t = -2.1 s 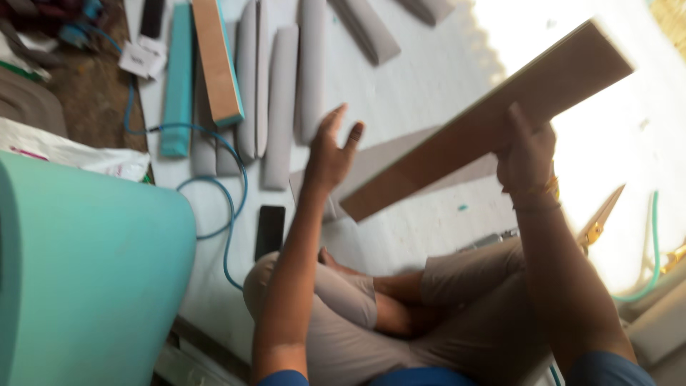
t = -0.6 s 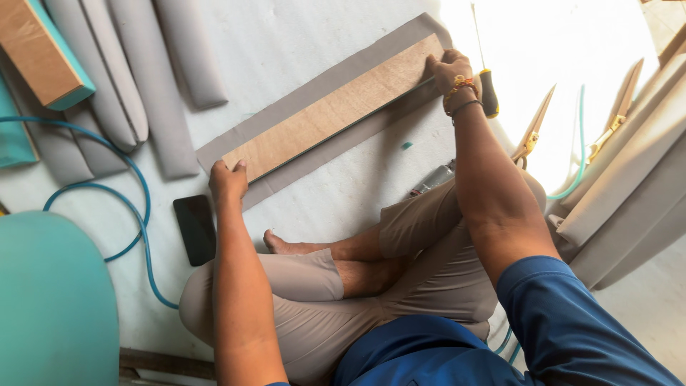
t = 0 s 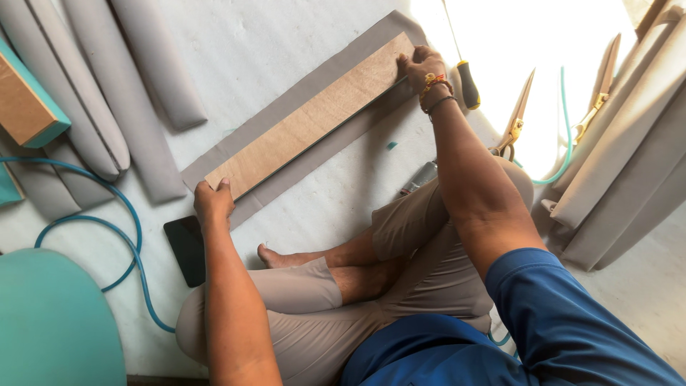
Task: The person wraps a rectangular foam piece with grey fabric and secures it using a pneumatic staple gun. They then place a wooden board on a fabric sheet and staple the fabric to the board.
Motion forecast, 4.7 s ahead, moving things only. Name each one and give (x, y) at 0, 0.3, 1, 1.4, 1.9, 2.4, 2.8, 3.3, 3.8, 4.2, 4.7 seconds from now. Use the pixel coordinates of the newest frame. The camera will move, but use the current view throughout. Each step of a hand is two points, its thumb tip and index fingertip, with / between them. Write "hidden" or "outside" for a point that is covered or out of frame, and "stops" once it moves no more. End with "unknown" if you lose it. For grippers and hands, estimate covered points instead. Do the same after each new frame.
left hand: (226, 179)/(218, 188) (225, 179)/(215, 186) (227, 180)/(215, 185) (229, 171)/(219, 179) (231, 165)/(219, 171) (231, 165)/(220, 171) (226, 179)/(211, 185) (220, 180)/(207, 186) (216, 180)/(201, 185) (217, 179)/(204, 184) (222, 176)/(206, 183)
right hand: (400, 56)/(415, 50) (400, 54)/(413, 47) (399, 61)/(408, 55) (394, 55)/(407, 49) (395, 54)/(409, 50) (396, 56)/(409, 53) (390, 57)/(400, 60) (384, 57)/(398, 50) (387, 60)/(401, 52) (389, 61)/(403, 52) (392, 58)/(413, 42)

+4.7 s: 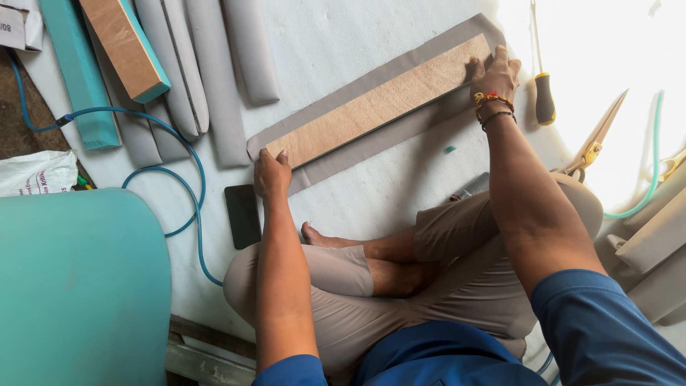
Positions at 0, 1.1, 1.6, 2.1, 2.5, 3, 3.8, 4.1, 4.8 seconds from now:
foam-backed wooden board: (377, 103) (374, 120) (374, 120) (374, 120) (374, 120) (374, 120) (392, 149) (392, 145) (410, 146)
grey fabric sheet: (377, 107) (364, 125) (371, 128) (376, 120) (392, 127) (398, 147) (400, 152) (399, 142) (423, 109)
yellow and black screwdriver: (541, 77) (532, 63) (585, 63) (598, 61) stops
left hand: (285, 152)/(270, 157) (265, 184)/(259, 189) (274, 192)/(260, 196) (269, 188)/(263, 194) (267, 206)/(267, 207) (278, 222)/(273, 230) (438, 120)/(435, 106) (493, 84)/(488, 59) (493, 75)/(470, 54)
right hand: (474, 59)/(501, 46) (513, 88)/(538, 74) (567, 84)/(587, 73) (491, 73)/(500, 67) (518, 77)/(520, 69) (523, 83)/(525, 82) (497, 67)/(508, 70) (522, 94)/(536, 97) (530, 98)/(546, 94)

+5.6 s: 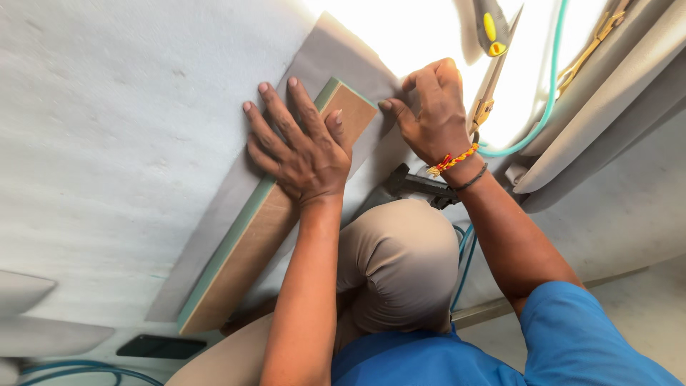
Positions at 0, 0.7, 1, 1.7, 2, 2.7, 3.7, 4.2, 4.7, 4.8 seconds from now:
foam-backed wooden board: (274, 206) (259, 231) (243, 229) (193, 266) (185, 267) (182, 265) (168, 305) (184, 281) (186, 277) (181, 275)
grey fabric sheet: (252, 188) (250, 198) (238, 198) (202, 205) (196, 206) (196, 205) (197, 210) (200, 201) stops
pneumatic staple gun: (402, 188) (402, 188) (402, 188) (383, 196) (417, 177) (352, 154) (366, 198) stops
left hand: (334, 115)/(288, 81) (330, 127)/(317, 101) (355, 126)/(319, 97) (313, 92)/(294, 80) (311, 92)/(289, 78) (310, 93)/(282, 75) (263, 109)/(223, 81) (271, 107)/(277, 110) (274, 108)/(279, 111) (279, 115)/(279, 114)
right hand: (388, 105)/(409, 89) (386, 100)/(401, 78) (371, 85)/(378, 67) (395, 242)/(394, 224) (428, 208)/(438, 176) (381, 173)/(384, 150) (266, 69)/(245, 56) (312, 100)/(307, 93) (324, 110)/(308, 101) (334, 121)/(341, 105)

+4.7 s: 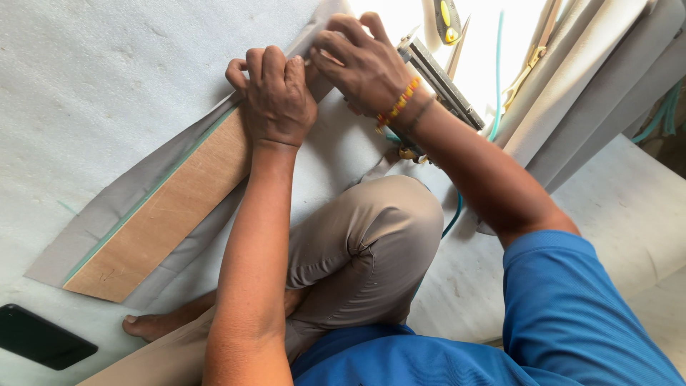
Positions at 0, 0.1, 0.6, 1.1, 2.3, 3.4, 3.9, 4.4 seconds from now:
foam-backed wooden board: (214, 166) (210, 165) (203, 169) (201, 169) (214, 173) (218, 140) (226, 113) (226, 119)
grey fabric sheet: (198, 139) (193, 139) (186, 143) (185, 144) (196, 149) (211, 141) (218, 119) (219, 125)
pneumatic staple gun: (429, 91) (429, 91) (409, 77) (357, 66) (425, 53) stops
left hand: (292, 62)/(297, 66) (296, 70)/(296, 70) (301, 70)/(304, 72) (311, 79)/(306, 78) (314, 89)/(303, 70) (227, 200)/(204, 171) (234, 162)/(230, 122) (225, 143)/(231, 125)
right hand: (338, 74)/(329, 58) (348, 83)/(359, 67) (402, 118)/(419, 87) (365, 112)/(363, 87) (308, 70)/(301, 51) unknown

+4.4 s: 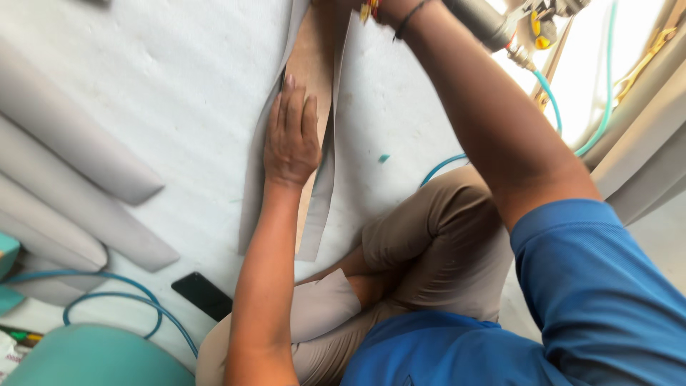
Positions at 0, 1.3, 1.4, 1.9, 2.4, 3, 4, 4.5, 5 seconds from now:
foam-backed wooden board: (309, 96) (321, 82) (322, 84) (326, 87) (326, 84) (322, 87) (317, 85) (314, 88) (308, 89)
grey fabric sheet: (303, 102) (316, 81) (316, 83) (321, 87) (319, 84) (314, 88) (311, 86) (308, 90) (302, 92)
pneumatic staple gun: (504, 21) (504, 21) (504, 21) (504, 21) (504, 21) (504, 21) outside (436, 61) (358, 123)
left hand: (308, 117)/(313, 101) (325, 118)/(323, 101) (328, 119)/(324, 104) (330, 117)/(330, 102) (331, 114)/(329, 100) (328, 111)/(322, 99) (318, 107)/(320, 88) (317, 107)/(314, 86) (315, 108)/(310, 86)

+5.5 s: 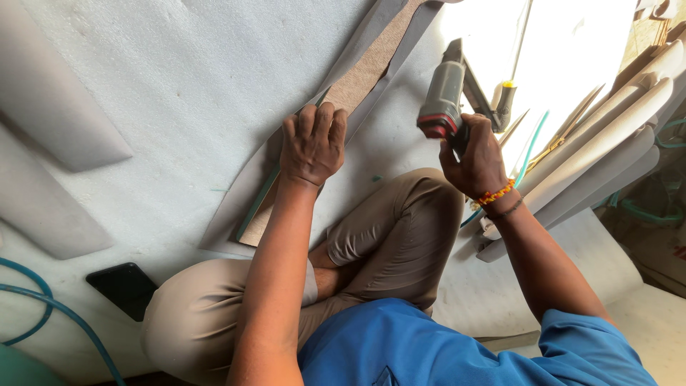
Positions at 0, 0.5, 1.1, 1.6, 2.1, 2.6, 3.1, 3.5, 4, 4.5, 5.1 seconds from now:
foam-backed wooden board: (339, 102) (341, 109) (332, 114) (335, 118) (334, 123) (330, 120) (324, 113) stops
grey fabric sheet: (330, 100) (332, 104) (323, 102) (326, 117) (321, 120) (319, 116) (315, 106) (312, 113) (311, 112) (311, 114) (314, 109)
pneumatic staple gun: (456, 96) (462, 93) (462, 93) (462, 93) (462, 93) (462, 93) (462, 93) (458, 91) (375, 119) (371, 121) (465, 110)
left hand: (337, 119)/(339, 111) (340, 127)/(341, 122) (334, 160)/(328, 134) (326, 170)/(330, 139) (325, 172)/(330, 131) (322, 147)/(320, 110) (324, 130)/(317, 94) (325, 129)/(322, 91) (331, 133)/(323, 94) (335, 131)/(324, 91) (328, 126)/(326, 86)
right hand: (439, 143)/(459, 118) (371, 107)/(384, 102) (345, 93)/(347, 76) (327, 117)/(309, 109) (335, 128)/(329, 120) (344, 120)/(328, 109) (384, 99)/(392, 93) (440, 114)/(463, 93) (380, 143)/(395, 120) (377, 145)/(391, 120) (451, 140)/(469, 116)

